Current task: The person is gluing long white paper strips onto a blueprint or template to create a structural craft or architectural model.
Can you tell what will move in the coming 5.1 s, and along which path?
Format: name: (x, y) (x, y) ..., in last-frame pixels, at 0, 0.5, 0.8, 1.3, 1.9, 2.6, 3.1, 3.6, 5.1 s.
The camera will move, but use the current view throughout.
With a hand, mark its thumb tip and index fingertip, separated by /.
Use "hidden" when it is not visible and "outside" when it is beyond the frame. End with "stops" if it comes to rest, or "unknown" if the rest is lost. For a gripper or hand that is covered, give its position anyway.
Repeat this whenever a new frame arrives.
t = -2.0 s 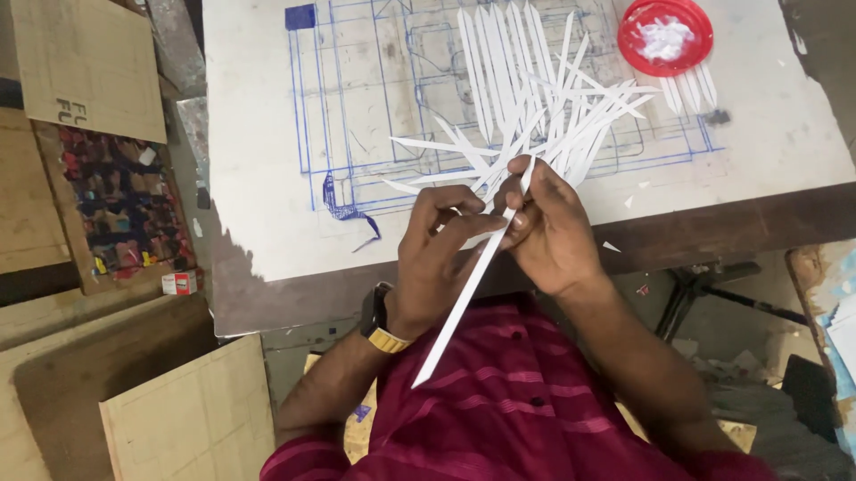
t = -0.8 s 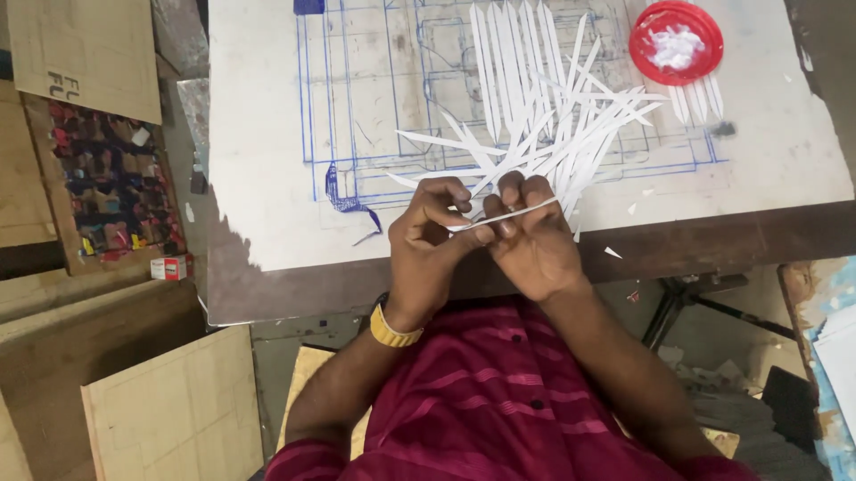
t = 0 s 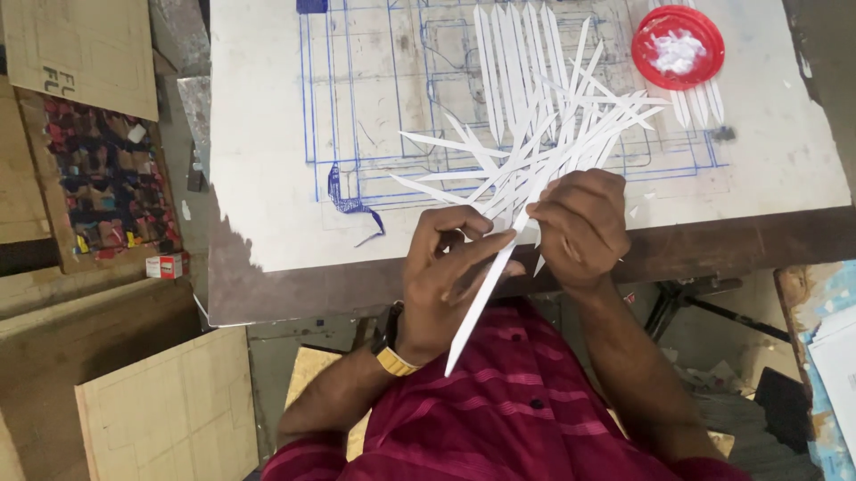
long white paper strip: (502, 261) (525, 213) (513, 191) (325, 73) (437, 30) (457, 46) (456, 50) (461, 52) (460, 59)
left hand: (520, 273)/(512, 235) (484, 267)/(493, 260) (474, 251)/(467, 249) (403, 110)/(348, 66) (430, 3)/outside (450, 12)/(442, 27) (458, 36)/(445, 27) (465, 36)/(449, 28) (461, 54)/outside
right hand: (535, 201)/(532, 208) (553, 174)/(549, 179) (551, 154)/(550, 152) (527, 125)/(531, 115) (524, 98)/(527, 87) (536, 171)/(507, 147) (517, 158)/(503, 132) (519, 158)/(492, 136) (512, 159)/(473, 140)

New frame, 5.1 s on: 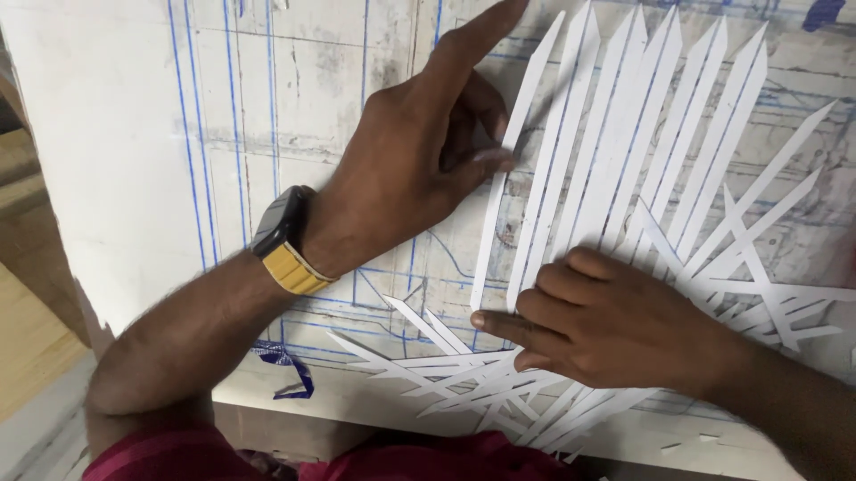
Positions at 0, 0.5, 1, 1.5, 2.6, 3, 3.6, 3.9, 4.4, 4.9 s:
left hand: (508, 162)/(505, 4) (516, 158)/(522, 2) (503, 134)/outside (531, 127)/outside (518, 117)/outside (461, 74)/outside (479, 222)/(581, 73) (475, 251)/(596, 122) (490, 235)/(581, 93) (512, 209)/(534, 47)
right hand: (525, 370)/(481, 312) (525, 370)/(482, 313) (521, 373)/(479, 316) (516, 367)/(481, 316) (514, 370)/(476, 318) (514, 367)/(474, 315) (516, 366)/(474, 311) (516, 368)/(476, 313) (508, 355)/(471, 282) (527, 376)/(498, 309)

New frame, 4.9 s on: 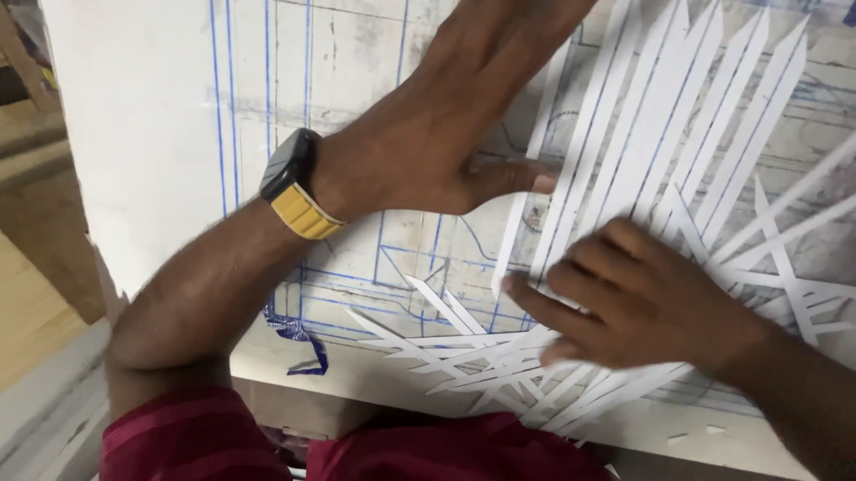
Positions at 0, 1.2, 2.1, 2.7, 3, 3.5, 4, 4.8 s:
left hand: (534, 186)/(567, 10) (580, 158)/outside outside outside outside outside outside outside
right hand: (546, 356)/(516, 288) (637, 348)/(636, 332) outside outside outside outside outside outside

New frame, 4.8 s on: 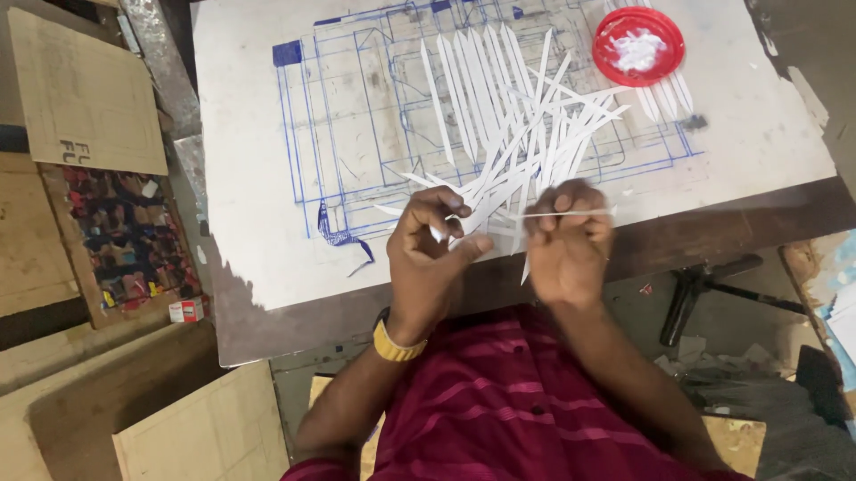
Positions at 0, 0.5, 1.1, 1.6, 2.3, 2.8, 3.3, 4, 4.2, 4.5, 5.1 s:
long white paper strip: (562, 214) (521, 271) (522, 225) (567, 137) (408, 81) (425, 81) (419, 84) (418, 87) (418, 89) (418, 88) (416, 77)
left hand: (488, 247)/(455, 230) (525, 284)/(514, 265) (515, 295)/(504, 290) (460, 220)/(414, 187) (337, 59)/(315, 39) (408, 36)/(407, 51) (409, 48)/(409, 59) (413, 55)/(405, 49) (417, 63)/(402, 58) (414, 64)/(401, 51) (390, 45)/(393, 16)
right hand: (563, 213)/(571, 207) (528, 220)/(531, 225) (539, 183)/(537, 187) (518, 152)/(528, 147) (463, 239)/(473, 242) (436, 110)/(440, 96) (433, 140)/(442, 115) (433, 144)/(440, 121) (433, 143)/(438, 118) (431, 140)/(425, 108) (431, 141)/(430, 111)

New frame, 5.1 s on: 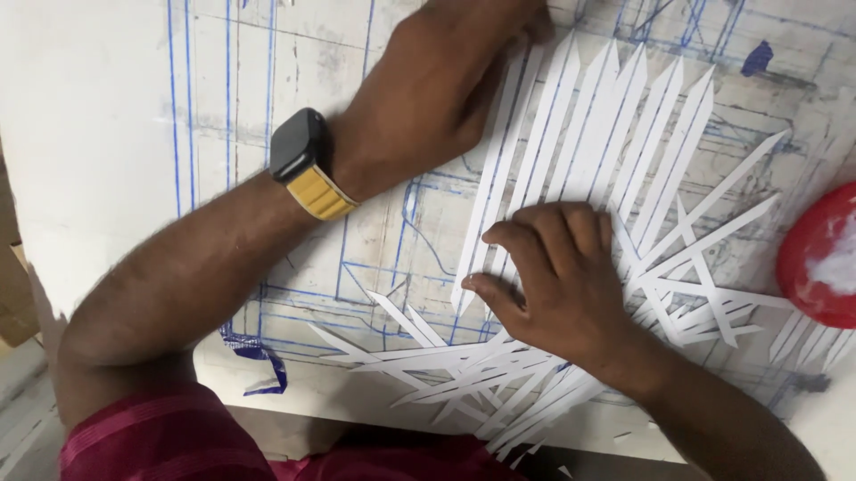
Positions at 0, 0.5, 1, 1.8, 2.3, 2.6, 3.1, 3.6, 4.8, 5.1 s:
left hand: (493, 46)/(535, 16) (485, 52)/outside (489, 42)/outside (527, 88)/(524, 50) unknown
right hand: (468, 283)/(493, 237) (470, 284)/(497, 221) (474, 278)/(505, 197) (476, 270)/(499, 204) (455, 300)/(488, 227) (447, 321)/(495, 237) (446, 328)/(498, 235) (452, 315)/(502, 234) stops

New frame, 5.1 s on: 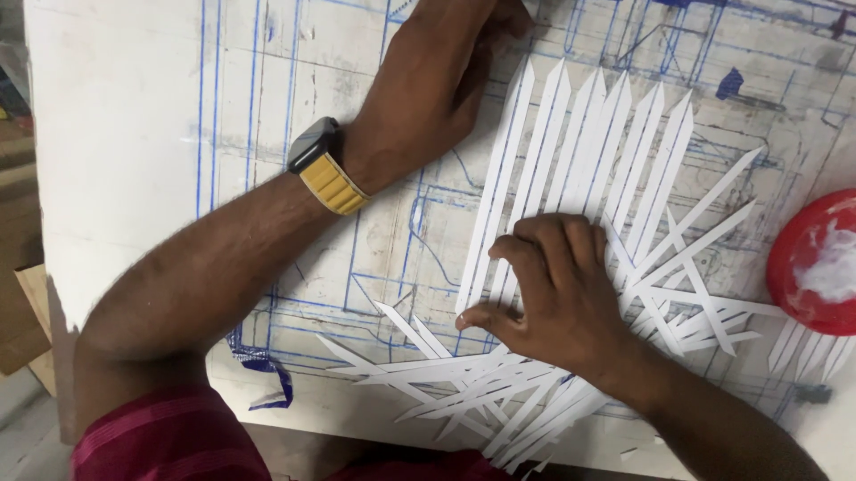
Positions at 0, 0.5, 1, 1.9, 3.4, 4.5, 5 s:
left hand: (465, 48)/(509, 16) (510, 88)/(520, 30) (505, 83)/(520, 31) (506, 78)/(520, 33) (509, 70)/(520, 29) (523, 95)/outside (552, 169)/(590, 57)
right hand: (457, 322)/(501, 248) (483, 279)/(505, 245) (480, 283)/(503, 251) (464, 324)/(501, 254) (462, 295)/(510, 190) stops

